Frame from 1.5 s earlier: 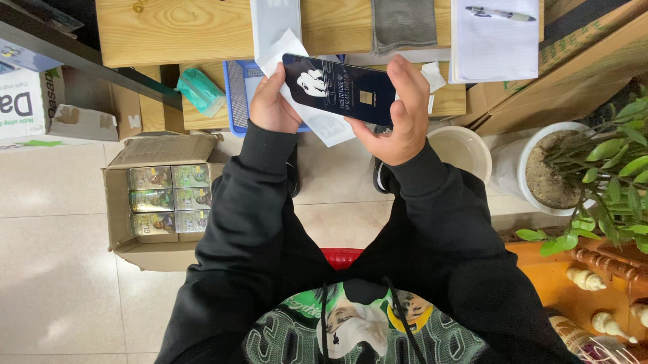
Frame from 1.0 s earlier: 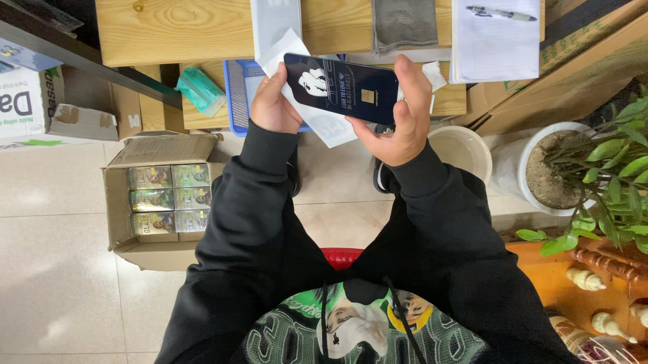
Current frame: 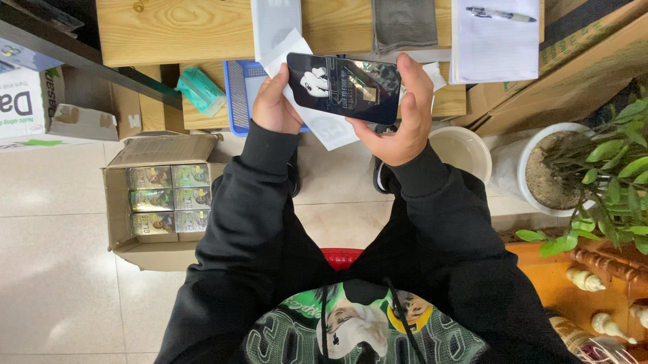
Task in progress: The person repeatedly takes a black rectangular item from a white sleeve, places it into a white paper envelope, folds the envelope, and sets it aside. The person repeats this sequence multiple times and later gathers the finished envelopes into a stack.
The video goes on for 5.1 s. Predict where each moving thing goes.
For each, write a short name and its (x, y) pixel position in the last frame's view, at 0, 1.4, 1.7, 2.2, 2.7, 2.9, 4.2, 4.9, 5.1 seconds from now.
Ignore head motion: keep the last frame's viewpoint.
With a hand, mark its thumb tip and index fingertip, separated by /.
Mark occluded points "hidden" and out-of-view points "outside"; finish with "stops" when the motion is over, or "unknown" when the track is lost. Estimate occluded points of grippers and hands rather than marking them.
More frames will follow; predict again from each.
black glass screen protector: (343, 89) (342, 88) (342, 88) (347, 89) (433, 57) (427, 62) (410, 65) (401, 66) (396, 69)
white paper sleeve: (307, 106) (307, 104) (306, 104) (302, 99) (329, 79) (339, 93) (339, 101) (344, 109) (343, 109)
left hand: (286, 70)/(299, 54) (283, 70)/(297, 54) (282, 70)/(297, 57) (292, 73)/(302, 63) (325, 88)/(319, 103) (335, 101)/(340, 94) (335, 111)/(342, 96) (346, 110)/(351, 103) (349, 111)/(352, 105)
right hand: (351, 112)/(410, 104) (350, 109)/(410, 108) (351, 108)/(408, 108) (354, 112)/(364, 63) (407, 95)/(408, 52) (406, 103)/(398, 58) (395, 81)/(450, 40) (372, 85)/(462, 42) (368, 88)/(459, 42)

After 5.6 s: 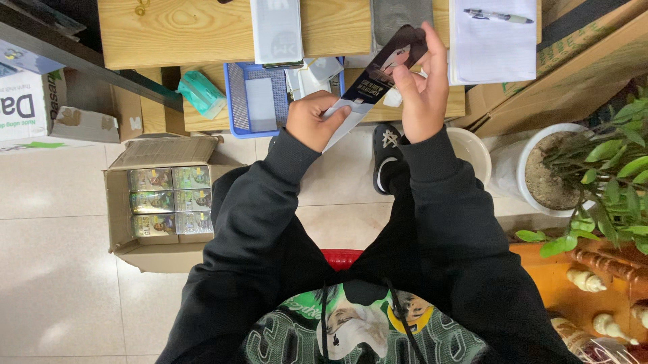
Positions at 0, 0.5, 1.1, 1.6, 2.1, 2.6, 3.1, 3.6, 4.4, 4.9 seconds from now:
white paper sleeve: (344, 119) (334, 123) (343, 122) (342, 88) (350, 84) (344, 84) (331, 81) (354, 85) (337, 79) (358, 64)
left hand: (348, 111)/(343, 120) (339, 98)/(339, 102) (353, 116)/(344, 102) (318, 89)/(302, 74) (342, 95)/(305, 81) (316, 90)/(309, 75) (307, 83)/(275, 41) (345, 100)/(319, 83) (311, 84)/(302, 75) (289, 71)/(274, 53)
right hand: (399, 69)/(426, 29) (344, 118)/(342, 89) (353, 109)/(350, 87) (367, 91)/(375, 89) (349, 96)/(395, 95) (371, 89)/(376, 83) (369, 93)/(363, 74) (355, 96)/(392, 85) (370, 86)/(373, 79) (386, 76)/(384, 79)

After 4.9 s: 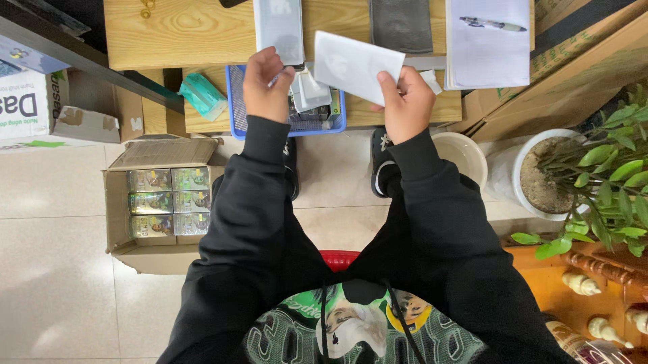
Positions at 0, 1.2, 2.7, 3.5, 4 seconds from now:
white paper sleeve: (357, 68) (303, 27) (301, 28) (301, 27) (311, 31)
stack of white sleeves: (278, 29) (278, 29) (278, 29) (278, 29) (306, 23)
left hand: (290, 73)/(275, 56) (288, 24)/outside (268, 12)/outside (272, 15)/outside (307, 31)/(278, 6)
right hand: (384, 79)/(382, 82) (308, 46)/(319, 20) (308, 38)/(322, 14) (306, 33)/(321, 7) (312, 40)/(329, 18)

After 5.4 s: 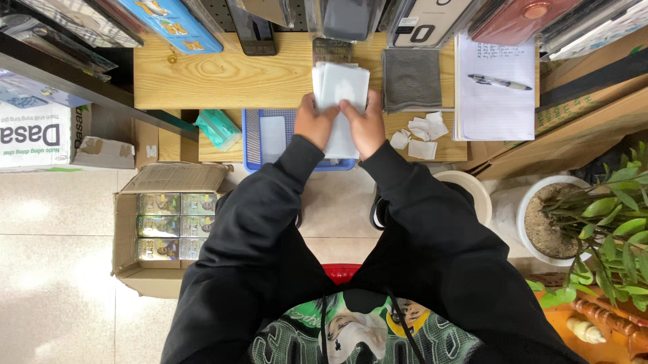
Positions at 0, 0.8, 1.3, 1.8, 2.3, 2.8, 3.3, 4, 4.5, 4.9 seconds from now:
stack of white sleeves: (340, 104) (336, 78) (306, 108) (317, 164) (340, 199) (347, 214) (349, 236) (355, 262) (361, 313) (353, 305)
left hand: (339, 108)/(325, 98) (340, 83)/(322, 66) (300, 107)/(289, 90) (312, 155)/(303, 152) (335, 215)/(350, 188) (339, 234)/(335, 202) (328, 258)/(330, 213) (338, 279)/(329, 245) (319, 332)/(322, 292) (344, 324)/(332, 290)
right hand: (342, 104)/(355, 100) (340, 85)/(348, 63) (387, 83)/(390, 66) (354, 130)/(350, 132) (354, 225)/(360, 209) (382, 224)/(391, 221) (371, 250)/(380, 242) (381, 282)/(396, 259) (400, 326)/(418, 305) (376, 324)/(388, 305)

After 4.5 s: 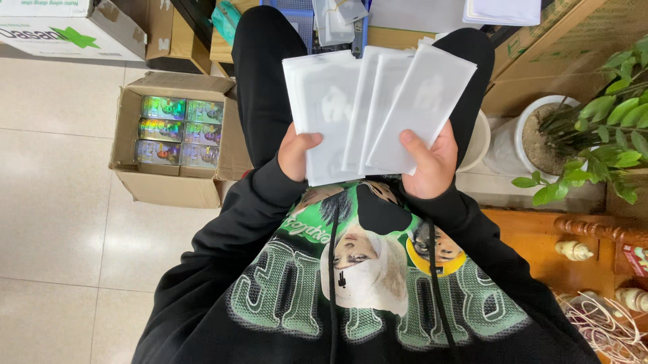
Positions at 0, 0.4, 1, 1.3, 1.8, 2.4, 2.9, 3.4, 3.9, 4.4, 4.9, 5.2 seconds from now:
stack of white sleeves: (371, 113) (362, 119) (366, 122) (381, 118) (376, 121) (377, 121) (371, 121) (367, 121) (354, 112) (333, 117) (360, 136) (354, 160)
dark screen protector box: hidden hidden hidden hidden hidden hidden hidden hidden hidden hidden outside (304, 1)
left hand: (328, 136)/(334, 102) (350, 143)/(342, 112) (349, 147)/(344, 121) (334, 139)/(342, 117) (338, 140)/(339, 125) (340, 141)/(337, 128) (352, 135)/(342, 128) (346, 122)/(333, 133) (348, 135)/(328, 95) (333, 139)/(320, 97) (320, 22)/outside (288, 42)/(296, 6)
right hand: (405, 133)/(424, 114) (381, 145)/(394, 126) (380, 145)/(394, 134) (409, 131)/(423, 122) (401, 138)/(412, 128) (401, 133)/(413, 127) (390, 137)/(401, 130) (385, 138)/(399, 122) (359, 126)/(368, 101) (314, 139)/(321, 111) (364, 137)/(363, 117) (358, 157)/(354, 140)

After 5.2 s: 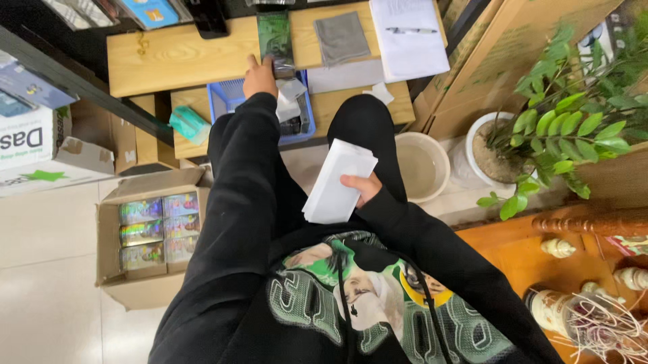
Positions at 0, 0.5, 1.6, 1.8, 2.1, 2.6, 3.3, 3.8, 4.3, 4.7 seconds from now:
stack of white sleeves: (338, 182) (357, 155) (335, 178) (325, 191) (299, 169) (379, 123) (400, 107) (368, 125) (367, 148) (389, 152)
dark screen protector box: (275, 42) (276, 66) (270, 160) (270, 160) (273, 158) (276, 155) (348, 142) (341, 174) (334, 187) (329, 171)
left hand: (265, 78)/(270, 46) (226, 34)/(232, 21) (328, 194)/(309, 124) (314, 218)/(340, 126) (288, 185)/(287, 130) (261, 140)/(245, 117) (336, 172)/(332, 134) (337, 194)/(343, 149) (329, 176)/(343, 146) (330, 176)/(317, 149)
right hand: (341, 178)/(337, 163) (352, 171)/(357, 150) (331, 189)/(337, 177) (321, 205)/(317, 184) (337, 200)/(323, 180) (406, 149)/(399, 122) (428, 133)/(422, 115) (404, 146)/(407, 114) (399, 172)/(399, 147) (418, 179)/(429, 159)

